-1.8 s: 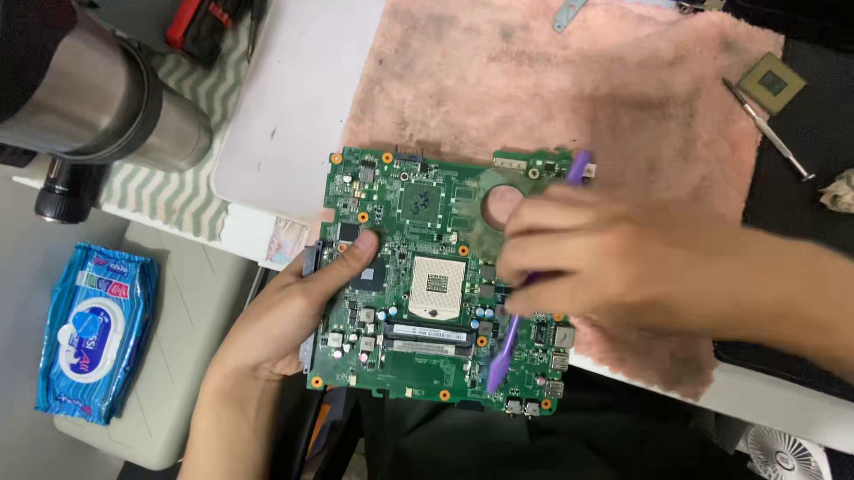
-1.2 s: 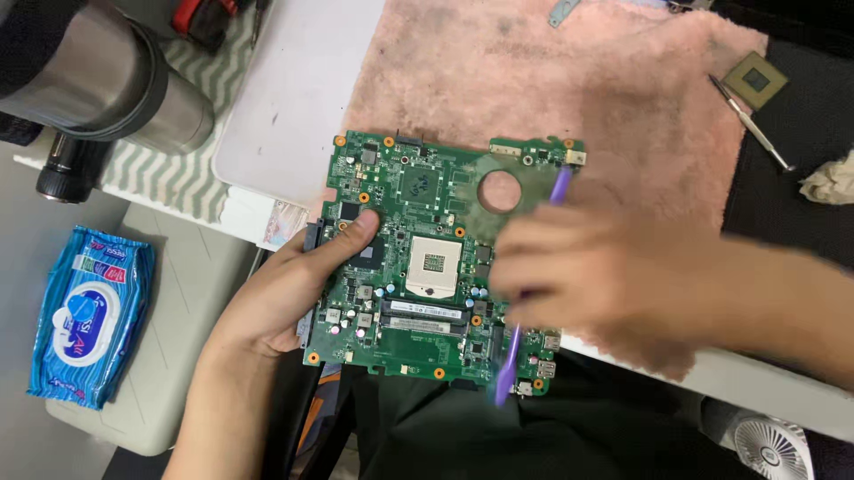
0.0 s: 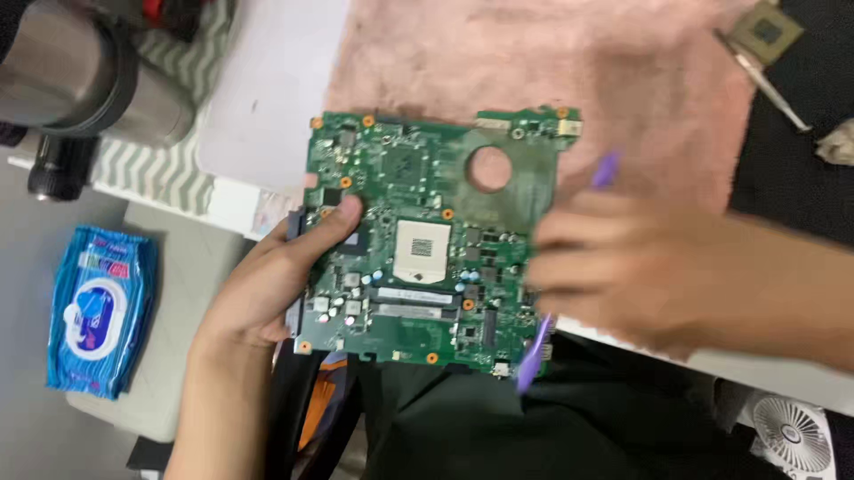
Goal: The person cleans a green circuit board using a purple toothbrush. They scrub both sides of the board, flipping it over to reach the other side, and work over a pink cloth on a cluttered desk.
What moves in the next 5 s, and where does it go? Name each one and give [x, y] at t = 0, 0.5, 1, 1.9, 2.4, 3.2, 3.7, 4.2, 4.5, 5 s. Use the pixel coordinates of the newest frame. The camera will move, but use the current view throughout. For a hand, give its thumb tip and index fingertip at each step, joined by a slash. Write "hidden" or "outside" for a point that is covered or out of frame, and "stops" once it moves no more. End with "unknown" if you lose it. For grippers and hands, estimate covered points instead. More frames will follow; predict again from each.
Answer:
green circuit board: [430, 243] [396, 188] [392, 164] [429, 166] [443, 185] [472, 218] [450, 200] [431, 112] [647, 198] [551, 195]
purple toothbrush: [567, 271] [748, 264] [727, 233] [817, 146] [840, 127] [843, 137] outside outside outside [851, 172]
left hand: [359, 197]/[363, 189] [294, 187]/[325, 164] [280, 194]/[306, 165] [311, 183]/[325, 156] [328, 192]/[341, 164] [365, 210]/[378, 182] [337, 206]/[355, 178] [313, 130]/[317, 83] [538, 198]/[627, 171] [436, 139]/[518, 114]
right hand: [568, 315]/[553, 308] [755, 265]/[733, 243] [684, 230]/[635, 233] [754, 138]/[715, 136] [793, 110]/[758, 103] [830, 87]/[809, 71] outside outside outside [796, 163]/[801, 142]

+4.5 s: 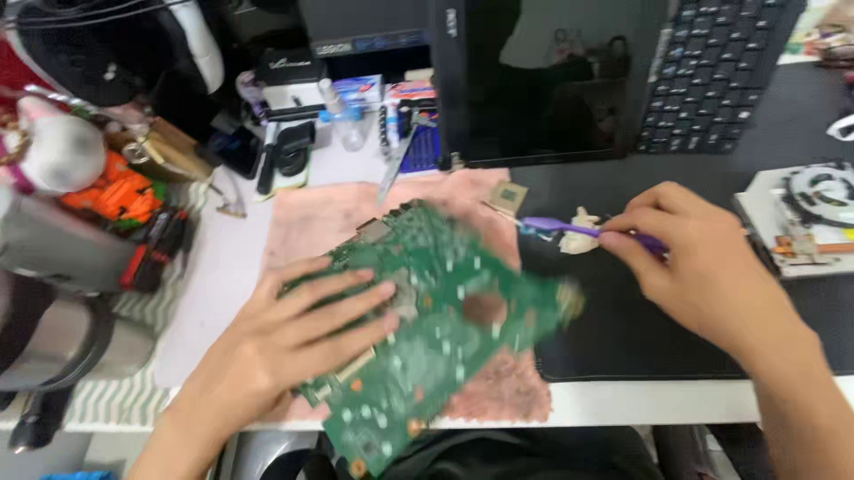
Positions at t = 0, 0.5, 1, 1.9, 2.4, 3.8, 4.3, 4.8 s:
green circuit board: [420, 327] [413, 334] [408, 323] [400, 327] stops
purple toothbrush: [607, 235] [554, 273] [510, 281] stops
small clear spray bottle: [343, 117] [343, 117] [343, 117] [338, 107] [393, 222] [534, 252] [614, 362] [482, 397]
left hand: [352, 347]/[398, 317] [326, 319]/[369, 291] [312, 320]/[348, 281] [308, 225]/[319, 202] [230, 323]/[236, 287] [241, 329]/[250, 293] stops
right hand: [608, 239]/[605, 232] [552, 269]/[553, 255] [448, 186]/[451, 188] [337, 131]/[321, 85] [362, 204]/[341, 167] [510, 274]/[494, 217] [582, 380]/[565, 328] [462, 414]/[427, 374]

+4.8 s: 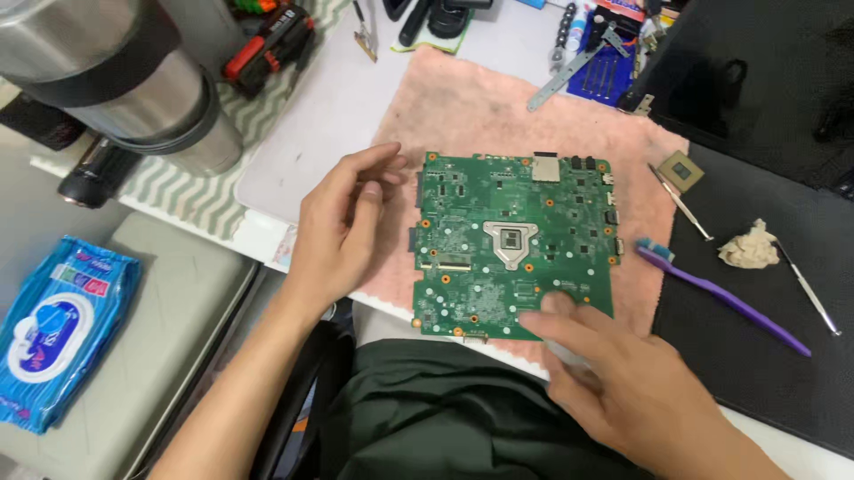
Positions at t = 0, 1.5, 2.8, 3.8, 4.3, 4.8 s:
purple toothbrush: [723, 295] [723, 295] [509, 150] [513, 144] [505, 196] [512, 235]
small clear spray bottle: [572, 359] [541, 29] stops
left hand: [372, 184]/[396, 149] [390, 186]/[406, 154] [431, 335]/[393, 300] [434, 320]/[398, 287] [432, 317]/[398, 283] [437, 327]/[398, 273]
right hand: [546, 366]/[530, 313] [651, 158]/[656, 133] [495, 162]/[484, 147] [508, 148]/[496, 141] [502, 211]/[484, 204] [494, 256]/[487, 251]

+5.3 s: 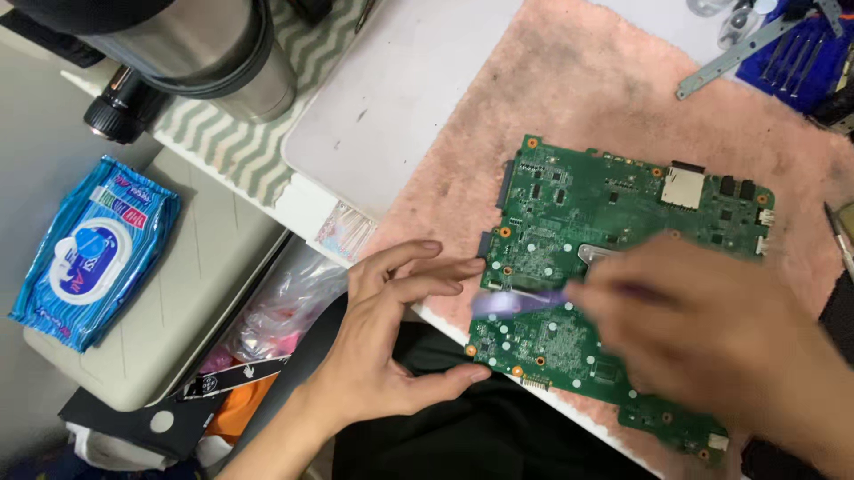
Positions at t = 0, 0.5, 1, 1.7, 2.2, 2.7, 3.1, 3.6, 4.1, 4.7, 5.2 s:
purple toothbrush: [614, 289] [638, 323] [662, 330] [680, 282] [672, 318] [654, 275] [674, 274] [634, 273] [613, 244] [641, 195] [644, 210]
left hand: [488, 376]/[454, 291] [493, 381]/[462, 286] [499, 380]/[466, 281] [502, 377]/[468, 279] [502, 371]/[466, 285] [501, 383]/[469, 291] [504, 373]/[478, 318] [501, 372]/[477, 321] [496, 374]/[485, 320] stops
right hand: [601, 310]/[572, 294] [611, 323]/[592, 313] [603, 342]/[596, 337] [602, 308]/[606, 299] [604, 353]/[604, 345] [597, 289]/[591, 286] [629, 294]/[625, 282] [602, 285]/[605, 282] [586, 253]/[582, 247] [610, 193]/[611, 180] [608, 221]/[604, 201]

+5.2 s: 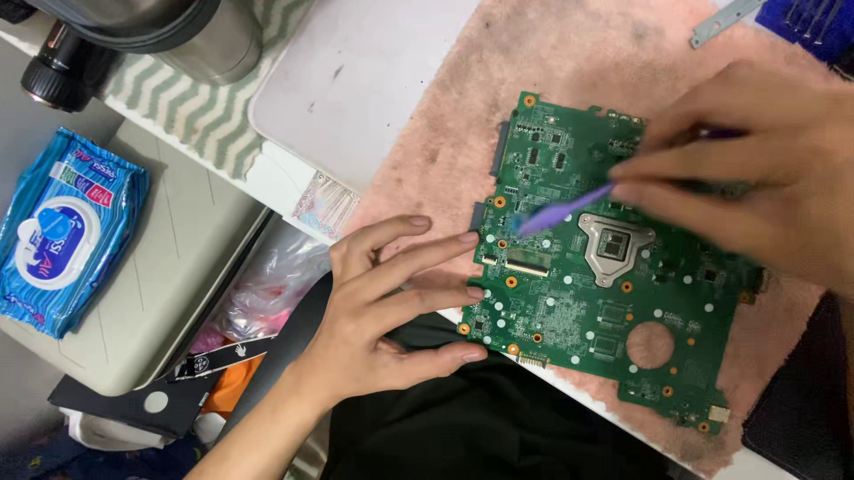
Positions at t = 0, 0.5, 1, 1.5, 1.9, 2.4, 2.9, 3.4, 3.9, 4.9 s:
purple toothbrush: [654, 171] [650, 155] [678, 126] [698, 100] [702, 110] [730, 119] [711, 145] [713, 130] [693, 172] [664, 168]
right hand: [608, 186]/[605, 164] [597, 167]/[601, 153] [621, 127]/[631, 112] [651, 98]/[666, 87] [654, 111]/[665, 87] [683, 121]/[695, 103] [652, 157]/[645, 140] [652, 141]/[652, 115] [657, 192]/[640, 173] [628, 177]/[623, 171]

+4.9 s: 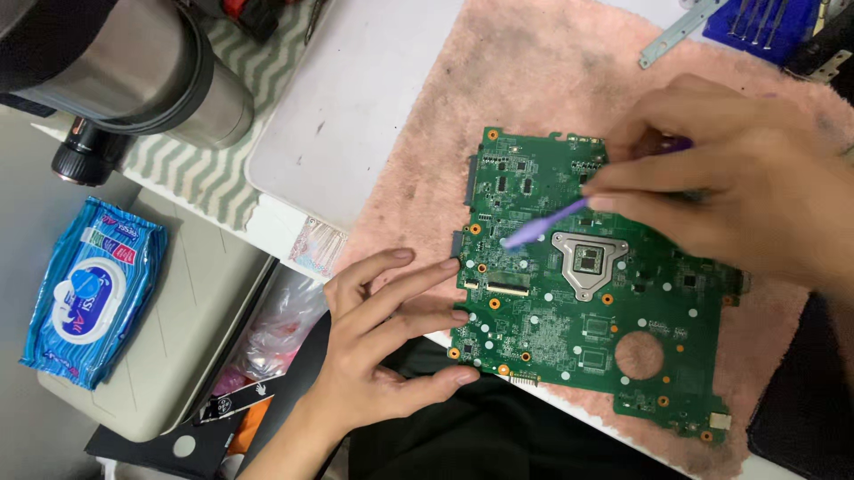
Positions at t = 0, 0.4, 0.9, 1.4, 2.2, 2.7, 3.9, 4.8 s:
purple toothbrush: [622, 184] [605, 200] [627, 213] [589, 274] [643, 249] [610, 272] [669, 219] [678, 227]
right hand: [589, 195]/[584, 190] [579, 221]/[572, 220] [602, 237]/[591, 241] [573, 303]/[579, 311] [616, 272]/[615, 283] [588, 298]/[592, 310] [632, 240]/[624, 255] [653, 251]/[635, 244]

